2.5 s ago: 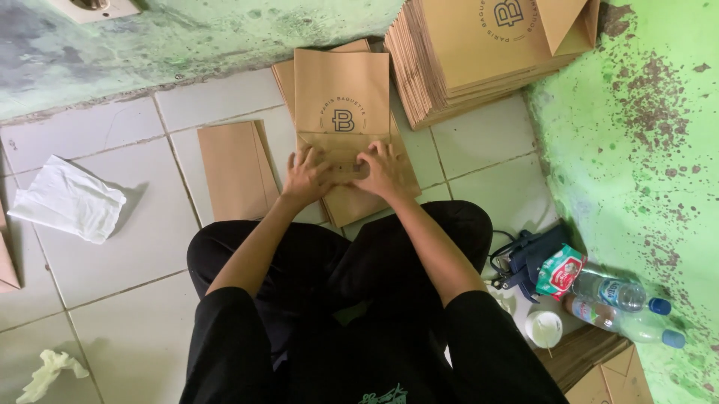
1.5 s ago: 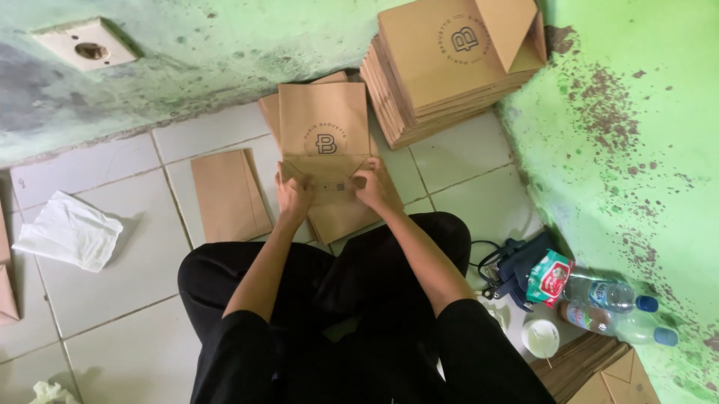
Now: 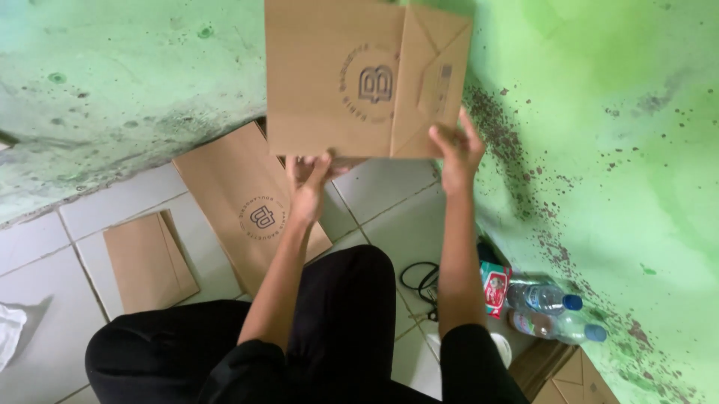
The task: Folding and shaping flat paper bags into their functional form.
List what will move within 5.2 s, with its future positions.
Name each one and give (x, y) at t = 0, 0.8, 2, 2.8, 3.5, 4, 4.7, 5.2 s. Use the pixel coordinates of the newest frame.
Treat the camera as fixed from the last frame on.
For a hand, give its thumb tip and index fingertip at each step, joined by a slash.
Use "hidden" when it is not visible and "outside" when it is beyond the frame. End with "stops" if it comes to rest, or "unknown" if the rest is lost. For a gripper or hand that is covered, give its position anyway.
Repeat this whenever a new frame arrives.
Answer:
brown paper bag with folded bottom: (368, 79) (344, 86) (346, 93) (339, 102) (343, 94) (345, 97) (342, 95) (350, 97)
left hand: (327, 156)/(313, 140) (403, 142)/(397, 133) (325, 134)/(291, 131) (321, 138)/(305, 143) (327, 126)/(285, 119) (324, 125)/(282, 116) (316, 140)/(279, 123) (263, 284)/(242, 264)
right hand: (428, 122)/(462, 103) (409, 76)/(422, 67) (395, 87)/(420, 98) (392, 90)/(405, 99) (401, 85)/(412, 97) (403, 90)/(408, 103) (401, 95)/(394, 82) (312, 218)/(321, 198)

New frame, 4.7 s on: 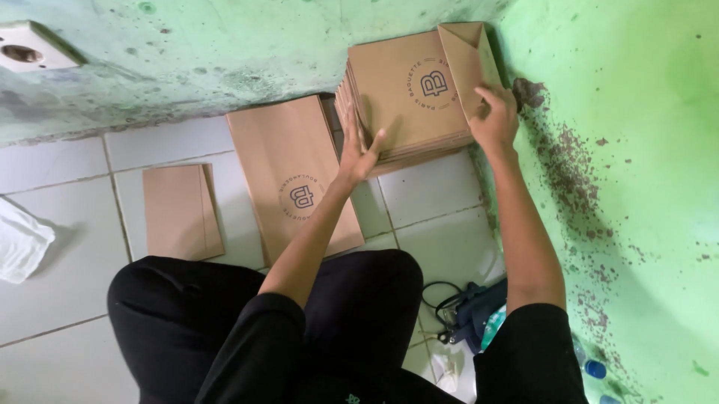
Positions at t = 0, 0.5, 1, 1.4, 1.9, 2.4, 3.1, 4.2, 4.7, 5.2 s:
brown paper bag with open ends: (292, 180) (292, 180) (288, 184) (297, 185) (276, 174) (215, 165) (105, 276) (208, 224) (198, 219) (183, 220)
left hand: (386, 127)/(352, 98) (283, 252)/(267, 227) (281, 257)/(266, 233) (280, 252)/(279, 229) (231, 266)/(230, 250) (186, 252)/(135, 199) (182, 397)/(111, 293) (163, 295)/(160, 300) (144, 292)/(134, 286) (159, 311)/(146, 305)
right hand: (481, 104)/(477, 88) (351, 202)/(364, 184) (325, 215)/(346, 194) (329, 210)/(346, 193) (302, 185)/(330, 173) (238, 231)/(240, 230) (180, 380)/(154, 326) (240, 270)/(231, 256) (231, 283)/(227, 270) (248, 308)/(265, 286)

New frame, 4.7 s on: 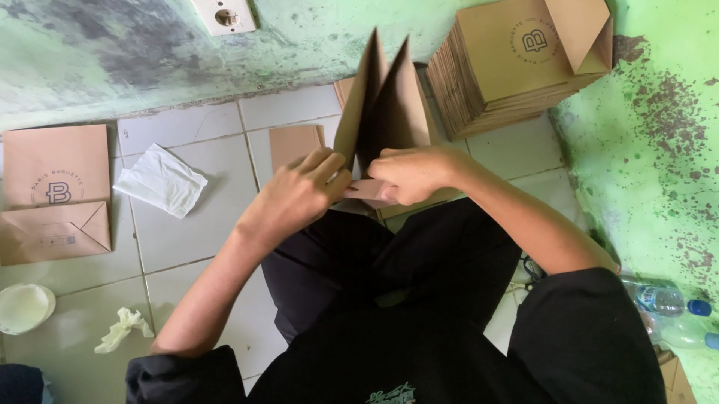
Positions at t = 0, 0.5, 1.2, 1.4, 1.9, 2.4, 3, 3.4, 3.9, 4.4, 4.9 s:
brown paper bag with open ends: (382, 126) (358, 134) (353, 120) (365, 120) (361, 121) (361, 122) (355, 120) (347, 130) (359, 132) (359, 138) (355, 140)
left hand: (346, 180)/(338, 175) (335, 213)/(320, 211) (339, 162)/(331, 128) (339, 165)/(341, 156) (353, 185)/(347, 173) (338, 185)/(343, 185) (335, 195)/(341, 192) (374, 210)/(363, 208) (351, 182)/(348, 176) (356, 185)/(361, 175) (364, 191)/(365, 200)
right hand: (392, 190)/(384, 182) (400, 216)/(410, 201) (388, 165)/(373, 121) (391, 161)/(383, 131) (395, 181)/(398, 168) (392, 184)/(392, 178) (374, 184)/(376, 183) (407, 175)/(409, 172) (450, 134)/(441, 134) (378, 190)/(378, 176) (372, 191)/(370, 195)

